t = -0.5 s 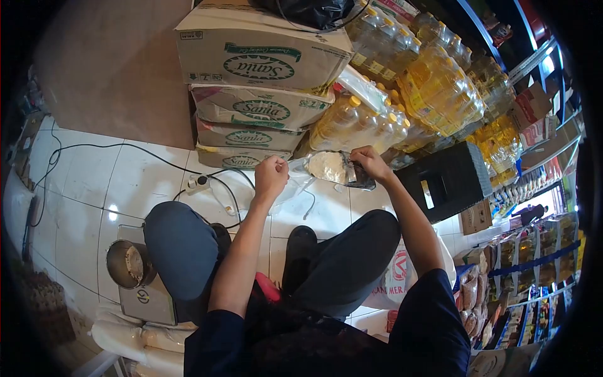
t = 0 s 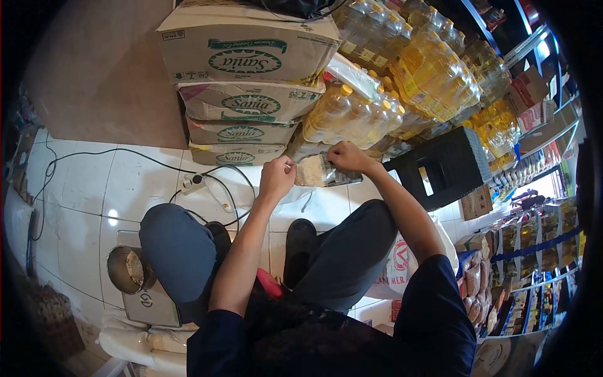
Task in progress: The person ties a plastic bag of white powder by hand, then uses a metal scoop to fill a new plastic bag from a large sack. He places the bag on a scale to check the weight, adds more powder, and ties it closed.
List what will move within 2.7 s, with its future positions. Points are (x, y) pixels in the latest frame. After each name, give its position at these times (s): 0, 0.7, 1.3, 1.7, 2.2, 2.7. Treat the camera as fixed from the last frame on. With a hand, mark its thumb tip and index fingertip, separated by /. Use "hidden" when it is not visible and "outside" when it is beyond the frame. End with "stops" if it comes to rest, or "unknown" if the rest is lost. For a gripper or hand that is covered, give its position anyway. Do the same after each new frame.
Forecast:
metal scoop: (327, 172) (324, 168) (435, 184) (455, 262) (437, 260) (436, 263)
clear plastic bag: (294, 190) (293, 193) (289, 187) (293, 192) (310, 191) (311, 189)
left hand: (293, 166)/(291, 167) (288, 167)/(288, 169) (284, 169)/(283, 163) (290, 171)/(286, 166) (298, 179)/(297, 172) (297, 173)/(293, 173)
right hand: (330, 157)/(331, 159) (312, 163)/(313, 156) (452, 170)/(456, 175) (466, 251)/(467, 253) (443, 250)/(445, 254) (441, 254)/(444, 258)

